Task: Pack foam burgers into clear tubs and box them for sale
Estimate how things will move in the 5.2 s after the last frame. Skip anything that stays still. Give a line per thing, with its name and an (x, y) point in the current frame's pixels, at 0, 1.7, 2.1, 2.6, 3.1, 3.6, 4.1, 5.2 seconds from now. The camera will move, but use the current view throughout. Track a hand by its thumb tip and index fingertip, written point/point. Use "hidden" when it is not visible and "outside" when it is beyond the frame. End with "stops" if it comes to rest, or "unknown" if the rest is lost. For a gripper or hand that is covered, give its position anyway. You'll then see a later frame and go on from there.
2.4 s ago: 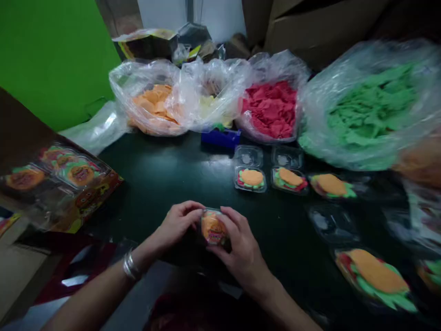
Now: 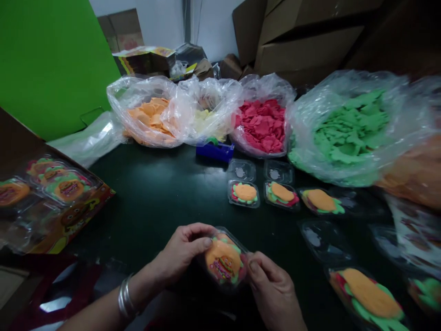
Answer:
clear labelled tub containing a foam burger: (224, 260) outside outside outside (255, 308) (250, 325) (252, 301) (278, 289)
left hand: (215, 243)/(218, 237) outside outside (254, 313)/(258, 318) (237, 290)/(231, 281) (245, 283)/(237, 279) (256, 263)/(245, 258) (258, 280)/(248, 258)
right hand: (245, 262)/(247, 281) outside outside (252, 321)/(254, 323) (282, 307)/(278, 304) (281, 322)/outside (285, 299)/outside unknown

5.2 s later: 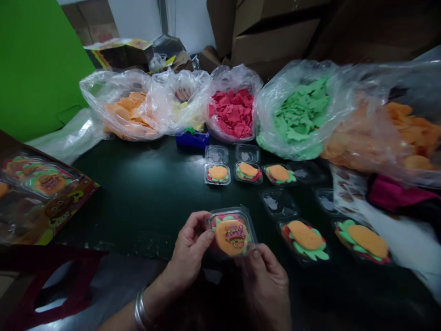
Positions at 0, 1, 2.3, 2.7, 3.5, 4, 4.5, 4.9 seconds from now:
clear labelled tub containing a foam burger: (231, 234) (223, 247) (210, 304) (213, 287) (207, 311) (193, 261) (190, 212) (193, 212)
left hand: (216, 229)/(212, 218) (207, 249)/(203, 242) (193, 297)/(187, 300) (193, 274)/(194, 273) (202, 278)/(207, 276) (194, 229)/(194, 236) (187, 185)/(184, 192) (191, 185)/(190, 193)

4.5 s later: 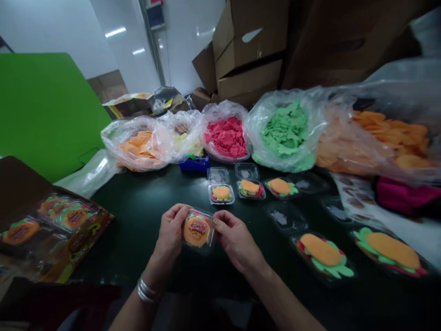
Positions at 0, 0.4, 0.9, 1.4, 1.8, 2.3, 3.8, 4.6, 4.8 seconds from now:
clear labelled tub containing a foam burger: (198, 231) (201, 231) (197, 226) (193, 216) (196, 228) (208, 245) (238, 235) (225, 251) (223, 255)
left hand: (193, 206)/(191, 213) (196, 205)/(197, 213) (193, 207)/(188, 210) (186, 201)/(181, 204) (187, 208)/(184, 215) (197, 222)/(196, 232) (219, 237)/(216, 240) (207, 250)/(203, 252) (206, 250)/(203, 253)
right hand: (211, 215)/(215, 223) (214, 217)/(226, 232) (205, 210)/(215, 222) (202, 227)/(210, 239) (204, 243)/(215, 259) (216, 263)/(222, 280) (246, 254)/(244, 261) (244, 247)/(243, 253) (242, 247)/(242, 255)

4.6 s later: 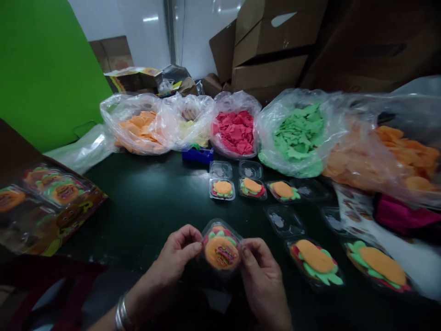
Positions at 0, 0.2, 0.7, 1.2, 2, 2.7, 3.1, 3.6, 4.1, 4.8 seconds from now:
clear labelled tub containing a foam burger: (221, 249) (219, 252) (207, 263) (200, 309) outside outside outside (191, 323) (197, 294) (184, 286)
left hand: (204, 246)/(198, 247) (203, 246)/(198, 247) (194, 250)/(198, 247) (193, 278)/(193, 278) outside outside outside (176, 287)/(169, 290) (180, 273)/(175, 278) (188, 251)/(180, 263)
right hand: (242, 247)/(239, 252) (240, 247)/(237, 254) (220, 271)/(222, 270) (215, 328)/outside outside outside (184, 328)/outside (209, 301)/(214, 317) (211, 274)/(215, 296) (198, 267)/(206, 285)

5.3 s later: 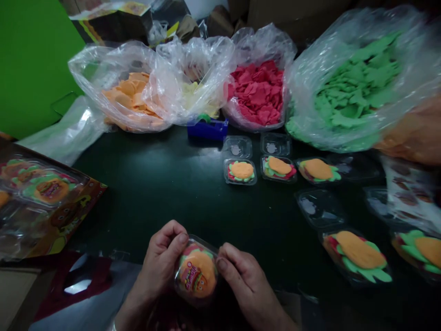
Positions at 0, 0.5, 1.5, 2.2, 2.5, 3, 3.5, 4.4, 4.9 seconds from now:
clear labelled tub containing a foam burger: (197, 271) (199, 217) (194, 193) (219, 286) (211, 276) (196, 243) (196, 240) (204, 217) (207, 195)
left hand: (190, 234)/(184, 247) (197, 188)/(192, 197) (174, 172)/(178, 182) (195, 283)/(202, 245) (193, 252)/(196, 257) (181, 219)/(191, 210) (181, 219)/(188, 212) (201, 196)/(199, 200) (196, 177)/(192, 179)
right hand: (217, 257)/(227, 280) (209, 196)/(219, 212) (211, 197)/(209, 210) (233, 263)/(245, 280) (226, 260)/(236, 277) (210, 222)/(218, 236) (208, 216)/(215, 231) (216, 199)/(222, 209) (226, 202)/(222, 215)

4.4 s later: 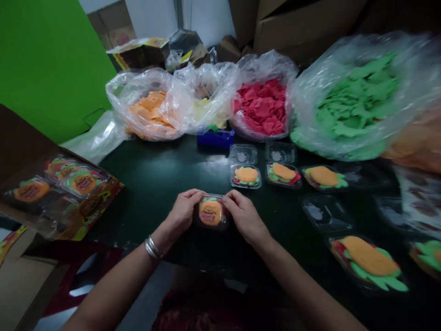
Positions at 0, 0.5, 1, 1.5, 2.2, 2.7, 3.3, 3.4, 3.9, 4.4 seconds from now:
clear labelled tub containing a foam burger: (211, 212) (213, 190) (221, 213) (223, 214) (249, 329) outside outside outside outside (236, 254)
left hand: (208, 193)/(206, 197) (204, 173)/(201, 176) (203, 194)/(205, 198) (238, 191)/(234, 192) (241, 310)/(244, 305) outside outside outside outside (223, 236)/(234, 230)
right hand: (222, 196)/(227, 207) (230, 197)/(227, 210) (239, 212)/(241, 233) (245, 215)/(247, 235) unknown

